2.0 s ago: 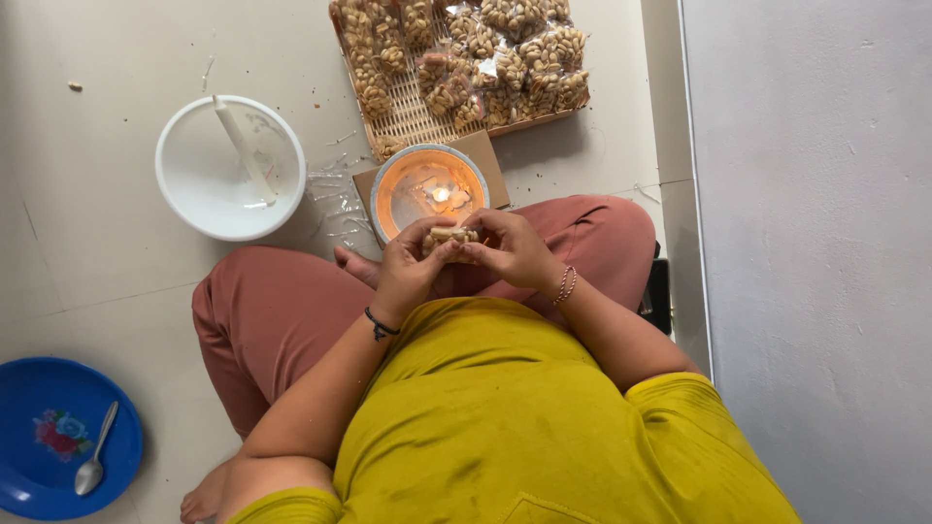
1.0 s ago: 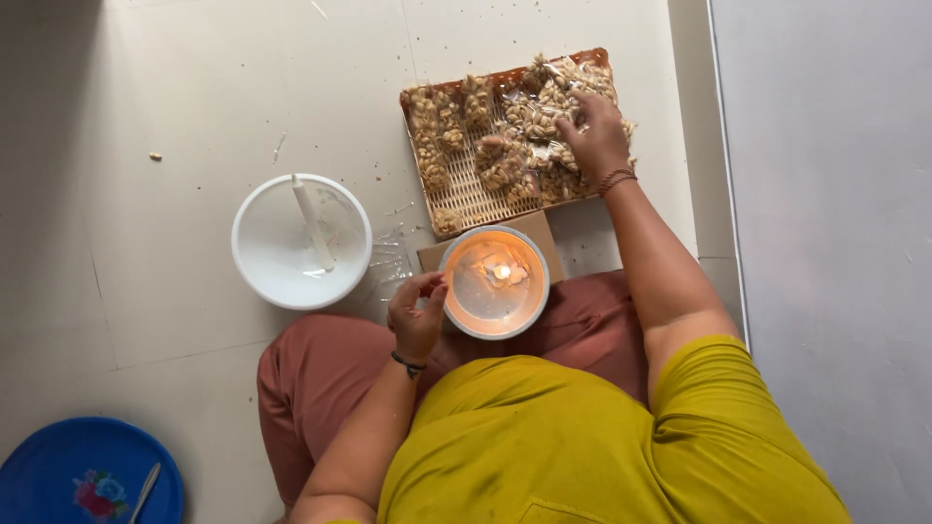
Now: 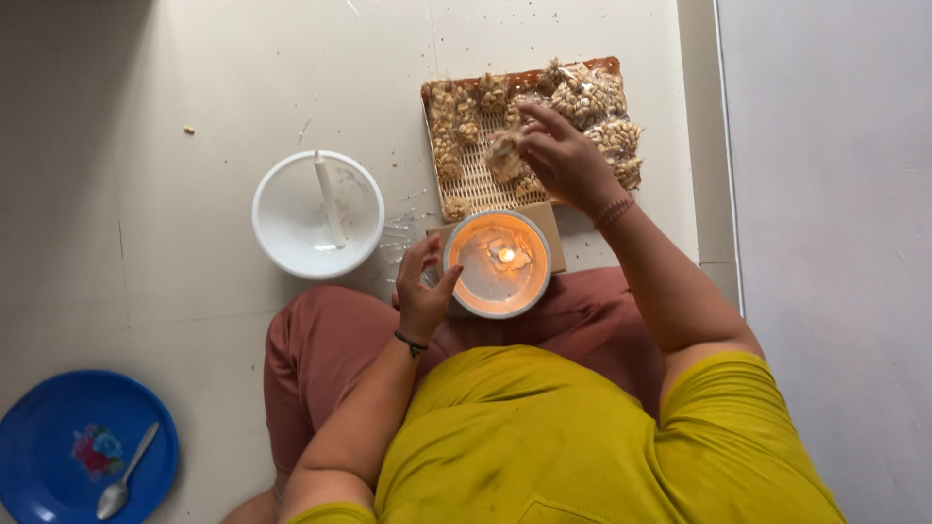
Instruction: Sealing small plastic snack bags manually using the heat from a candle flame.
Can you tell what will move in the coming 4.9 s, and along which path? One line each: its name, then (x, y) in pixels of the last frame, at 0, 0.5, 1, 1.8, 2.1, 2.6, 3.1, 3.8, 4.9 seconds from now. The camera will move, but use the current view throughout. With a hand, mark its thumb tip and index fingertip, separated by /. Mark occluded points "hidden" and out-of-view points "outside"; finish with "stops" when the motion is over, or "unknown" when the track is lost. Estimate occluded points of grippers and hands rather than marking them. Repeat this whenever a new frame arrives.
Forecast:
small clear bag of peanuts: (504, 156) (479, 290) (495, 302) (496, 310) (490, 311) (481, 308) stops
left hand: (463, 265)/(438, 234) (498, 299)/(488, 269) (495, 300)/(492, 278) (492, 300)/(482, 278) (486, 294)/(484, 285) (473, 288)/(474, 290) stops
right hand: (524, 149)/(524, 152) (510, 293)/(515, 257) (511, 293)/(505, 291) (513, 291)/(508, 291) (510, 291)/(504, 292) (491, 293)/(486, 277) (488, 288)/(490, 288) (488, 290)/(492, 285) (487, 296)/(495, 292)

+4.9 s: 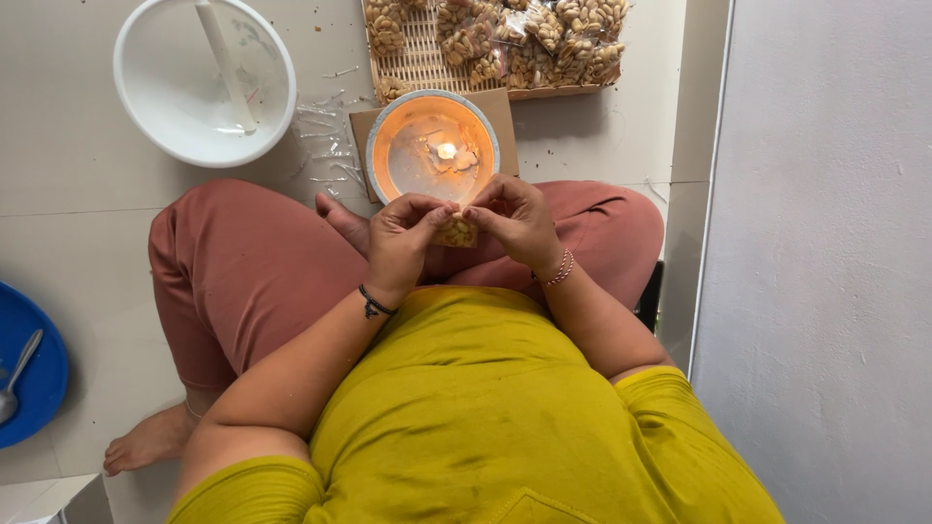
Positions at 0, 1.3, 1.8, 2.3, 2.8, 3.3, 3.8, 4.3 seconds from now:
small clear bag of peanuts: (456, 230) (451, 224) (453, 228) (455, 227) (457, 224) (469, 209) (481, 219) (470, 215)
left hand: (449, 209)/(446, 208) (440, 188)/(441, 181) (438, 196)/(442, 188) (439, 196)/(440, 199) (442, 199)/(438, 194) (467, 197)/(457, 192) (471, 196)/(471, 194) (461, 189)/(458, 188)
right hand: (463, 212)/(472, 207) (465, 194)/(462, 184) (471, 198)/(467, 190) (475, 198)/(466, 199) (482, 205)/(466, 202) (494, 202)/(481, 178) (488, 195)/(494, 196) (492, 195)/(490, 194)

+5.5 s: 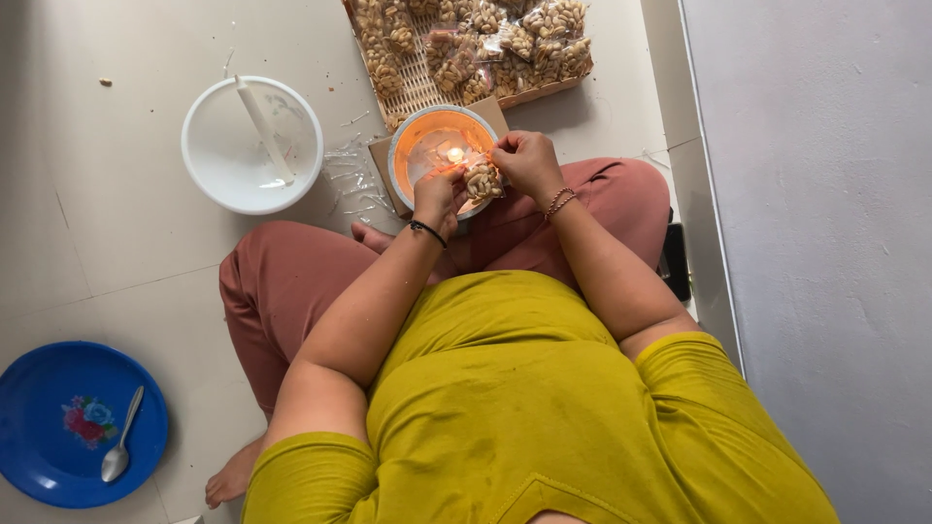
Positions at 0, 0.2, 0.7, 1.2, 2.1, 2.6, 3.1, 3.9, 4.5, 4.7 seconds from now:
small clear bag of peanuts: (482, 180) (482, 177) (483, 175) (480, 180) (472, 183) (471, 180) (466, 186) (459, 193) (471, 183) (470, 185)
left hand: (460, 166)/(459, 167) (460, 166)/(459, 165) (458, 166)/(457, 165) (456, 170)/(454, 169) (448, 175)/(446, 176) (448, 173)/(446, 173) (441, 175)/(439, 175) (434, 185)/(433, 186) (446, 173)/(447, 176) (443, 178)/(444, 179)
right hand: (496, 153)/(495, 156) (495, 151)/(493, 154) (494, 147)/(492, 150) (491, 151)/(489, 155) (487, 153)/(489, 160) (485, 148)/(490, 155) (479, 152)/(485, 158) (469, 162)/(475, 166) (485, 149)/(493, 160) (484, 154)/(491, 161)

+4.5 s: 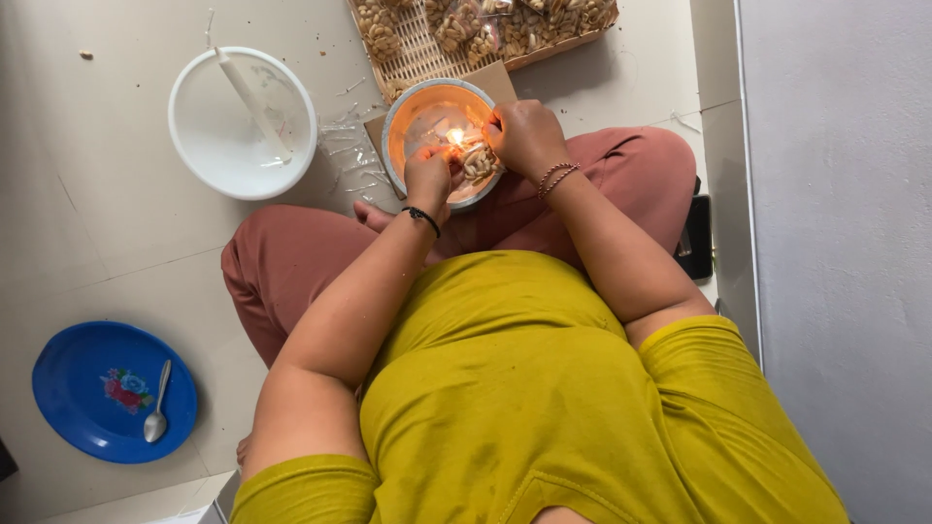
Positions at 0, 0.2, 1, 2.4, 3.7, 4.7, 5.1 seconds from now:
small clear bag of peanuts: (478, 162) (476, 165) (447, 213) (443, 181) (445, 213) outside outside
round container with lit candle: (443, 140) (443, 140) (443, 140) (443, 140) (443, 140) (449, 170) (450, 157)
left hand: (450, 150)/(451, 153) (447, 155)/(448, 157) (422, 205)/(424, 205) (430, 158)/(436, 157) (436, 197)/(438, 195) (400, 144)/(397, 121) (399, 177)/(388, 135)
right hand: (492, 125)/(501, 136) (491, 130)/(499, 139) (458, 193)/(457, 195) (504, 156)/(504, 156) (463, 190)/(460, 192) outside (529, 170)/(520, 130)

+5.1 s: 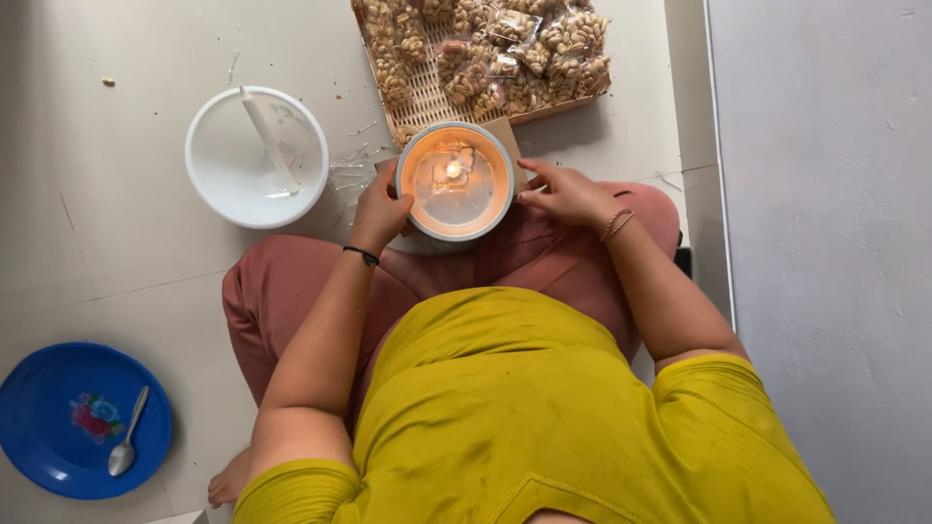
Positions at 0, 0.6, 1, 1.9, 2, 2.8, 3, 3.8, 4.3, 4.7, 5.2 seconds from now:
small clear bag of peanuts: (395, 84) (395, 84) (389, 75) (405, 162) (416, 206) (451, 245) (451, 247) (450, 235) (458, 240) (461, 241) (469, 243)
left hand: (407, 198)/(399, 162) (391, 199)/(381, 186) (376, 194)/(371, 184) (425, 208)/(366, 149) (449, 218)/(413, 154) (455, 237)/(454, 216) (430, 228)/(449, 217) (433, 211)/(441, 211) (443, 214)/(447, 210) (442, 212)/(451, 214) (461, 219)/(458, 214)
right hand: (527, 197)/(518, 162) (502, 92)/(499, 80) (404, 67)/(389, 55) (427, 141)/(429, 148) (425, 187)/(428, 194) (470, 222)/(466, 224) (475, 215)/(472, 217) (465, 225)/(459, 188) (467, 211)/(464, 202) (472, 206)/(468, 202) (474, 204)/(472, 205)

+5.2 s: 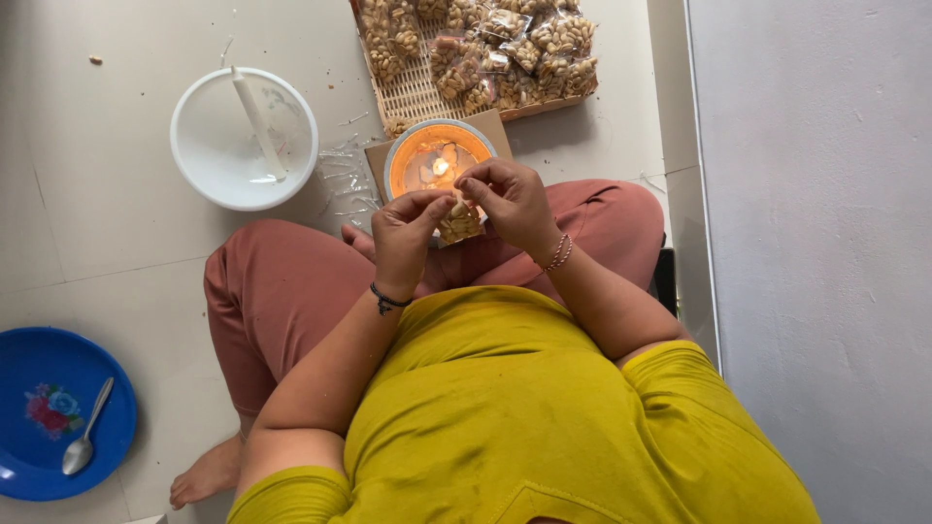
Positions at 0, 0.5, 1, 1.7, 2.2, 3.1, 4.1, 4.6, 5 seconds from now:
small clear bag of peanuts: (459, 221) (456, 223) (455, 222) (458, 227) (461, 225) (453, 216) (465, 214) (456, 197) (455, 190)
left hand: (451, 197)/(447, 193) (444, 196)/(446, 199) (443, 191)/(443, 185) (438, 197)/(443, 186) (438, 201)/(439, 204) (449, 199)/(434, 205) (446, 205)/(446, 200) (435, 187)/(433, 190) (432, 182)/(429, 186)
right hand: (464, 182)/(462, 184) (452, 200)/(450, 187) (464, 191)/(463, 180) (473, 198)/(470, 186) (479, 198)/(471, 197) (485, 187)/(470, 185) (478, 185)/(477, 189) (462, 166)/(463, 169) (460, 159)/(464, 164)

